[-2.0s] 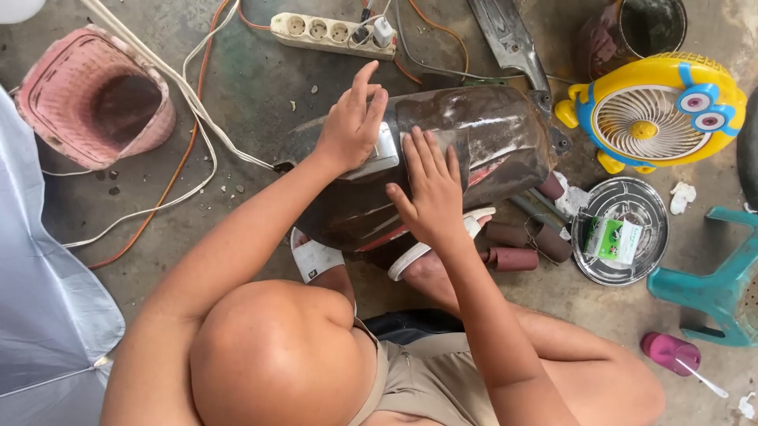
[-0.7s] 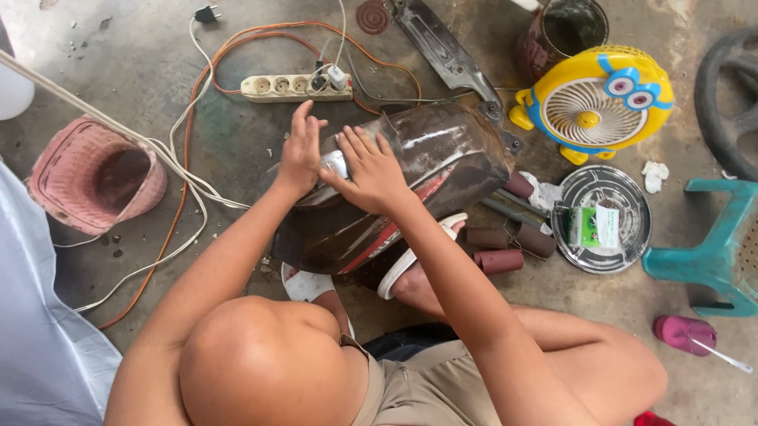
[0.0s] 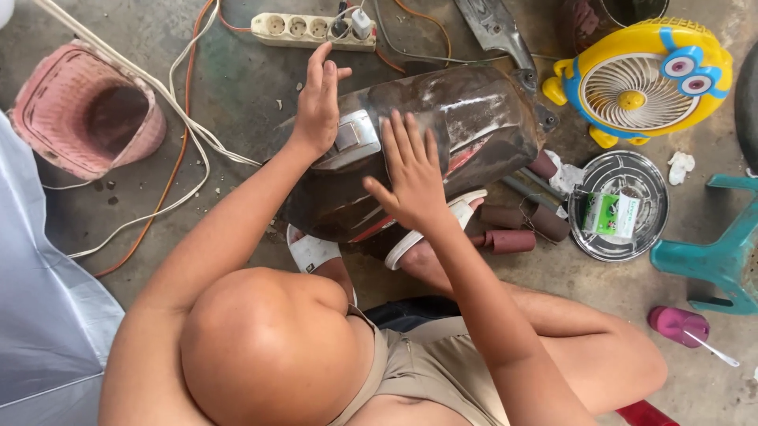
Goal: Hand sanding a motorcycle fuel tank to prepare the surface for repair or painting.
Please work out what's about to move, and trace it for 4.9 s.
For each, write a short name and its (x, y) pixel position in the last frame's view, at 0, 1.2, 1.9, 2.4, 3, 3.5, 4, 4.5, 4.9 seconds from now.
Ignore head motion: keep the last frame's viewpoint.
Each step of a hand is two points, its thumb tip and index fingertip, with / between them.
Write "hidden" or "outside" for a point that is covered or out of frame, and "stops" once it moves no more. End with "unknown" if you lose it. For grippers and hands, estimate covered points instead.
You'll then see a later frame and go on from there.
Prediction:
grey-brown sandpaper sheet: (415, 138) (413, 138) (432, 124) (419, 127) (416, 123) (417, 119) (411, 131) (406, 110) (407, 109)
left hand: (328, 67)/(331, 45) (342, 74)/(345, 56) (346, 74)/(347, 53) (346, 71)/(349, 52) (344, 72)/(349, 53) (342, 71)/(347, 47) (349, 81)/(352, 59) stops
right hand: (363, 180)/(386, 121) (359, 178)/(393, 116) (370, 153)/(408, 101) (355, 164)/(389, 105) (354, 157)/(390, 108) (351, 173)/(386, 109) (348, 180)/(383, 117) (346, 145)/(377, 95) (348, 143)/(379, 96)

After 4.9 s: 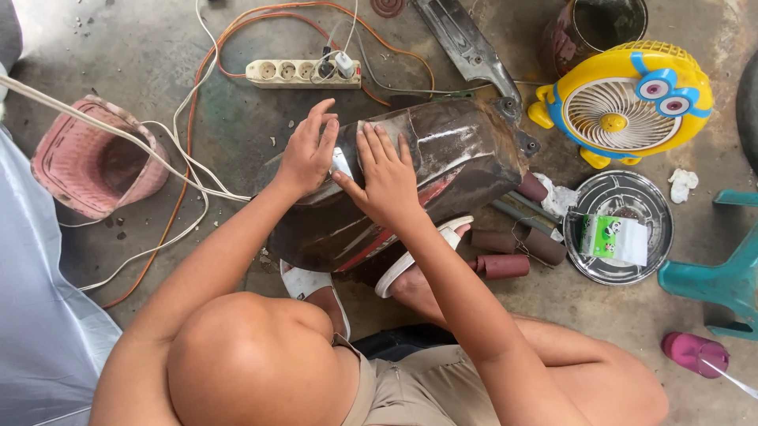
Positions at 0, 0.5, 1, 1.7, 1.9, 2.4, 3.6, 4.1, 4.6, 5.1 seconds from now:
grey-brown sandpaper sheet: (386, 141) (390, 147) (393, 161) (395, 167) (390, 149) (389, 145) (389, 148) (387, 144) (385, 159) (390, 173)
right hand: (333, 177)/(360, 132) (337, 184)/(363, 138) (339, 197)/(367, 149) (340, 203)/(368, 154) (338, 179)/(365, 136) (336, 177)/(365, 135) (336, 175)/(363, 134) (334, 174)/(362, 131) (334, 194)/(360, 146) (337, 210)/(362, 161)

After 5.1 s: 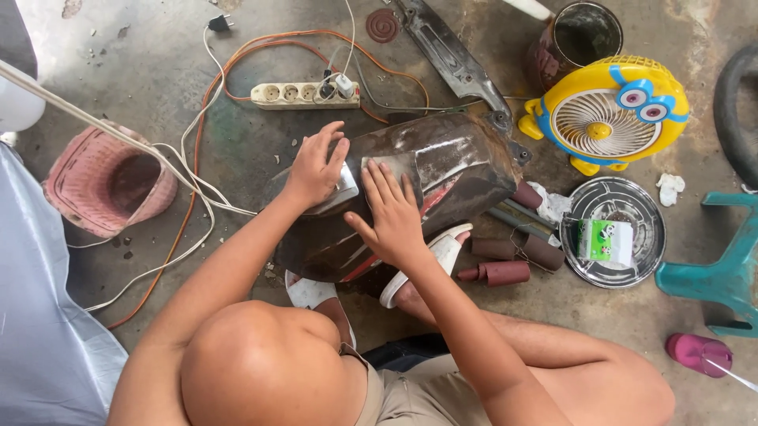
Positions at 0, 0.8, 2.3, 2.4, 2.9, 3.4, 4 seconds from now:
grey-brown sandpaper sheet: (391, 180) (386, 166) (386, 166) (386, 155) (386, 162) (387, 171) (389, 170)
right hand: (342, 217)/(364, 170) (340, 197)/(361, 157) (344, 192)/(361, 157) (341, 178)/(361, 145) (340, 189)/(362, 150) (344, 202)/(365, 161) (343, 205)/(364, 165)

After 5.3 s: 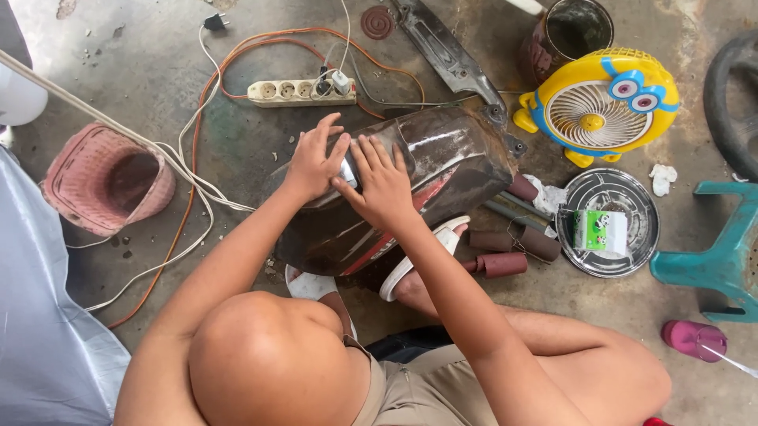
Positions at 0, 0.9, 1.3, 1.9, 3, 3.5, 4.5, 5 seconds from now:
grey-brown sandpaper sheet: (379, 154) (379, 149) (380, 148) (388, 170) (376, 150) stops
right hand: (333, 183)/(354, 144) (335, 179)/(357, 140) (337, 177)/(357, 140) (340, 207)/(361, 159) (331, 180)/(353, 142) (328, 183)/(350, 141) (330, 185)/(350, 144) (329, 189)/(349, 146)

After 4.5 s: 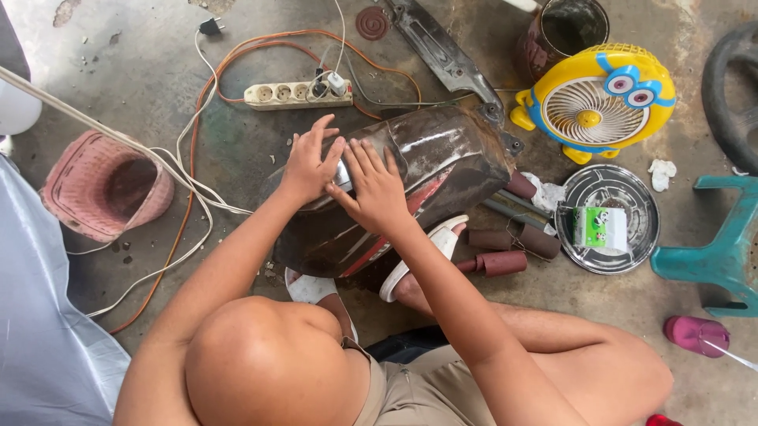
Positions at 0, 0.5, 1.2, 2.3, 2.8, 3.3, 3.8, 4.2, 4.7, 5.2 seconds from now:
grey-brown sandpaper sheet: (372, 154) (372, 155) (380, 177) (375, 156) (374, 156) (373, 165) (375, 170) (374, 157) (375, 161) (376, 167)
right hand: (328, 189)/(347, 148) (326, 193)/(346, 150) (333, 214)/(352, 165) (326, 197)/(349, 149) (326, 198)/(349, 149) (327, 205)/(350, 154) (329, 212)/(351, 158) (324, 201)/(349, 149) (324, 205)/(349, 151) (326, 211)/(352, 156)

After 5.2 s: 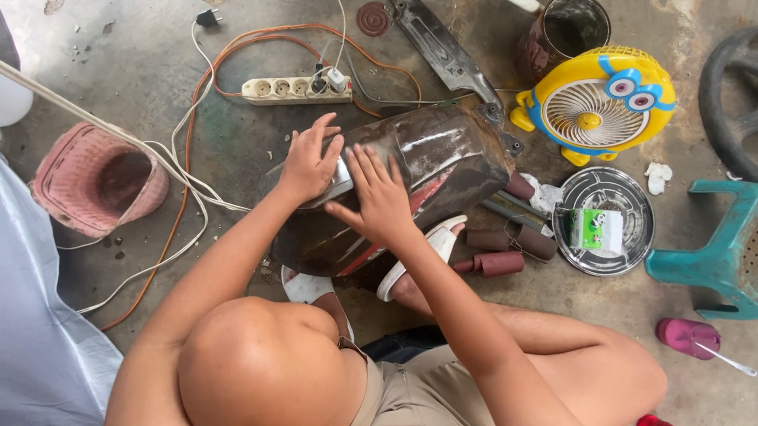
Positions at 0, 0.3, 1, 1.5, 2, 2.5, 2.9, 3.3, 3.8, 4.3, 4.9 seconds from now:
grey-brown sandpaper sheet: (374, 166) (373, 161) (374, 159) (373, 154) (375, 151) (380, 166) (379, 154) (380, 146) (379, 146) (380, 149) (385, 161)
right hand: (323, 209)/(350, 153) (323, 205)/(349, 151) (323, 200)/(348, 149) (324, 193)/(348, 147) (328, 187)/(353, 144) (333, 205)/(356, 155) (332, 195)/(356, 148) (330, 176)/(355, 137) (331, 178)/(356, 139) (333, 185)/(356, 145) (341, 199)/(359, 154)

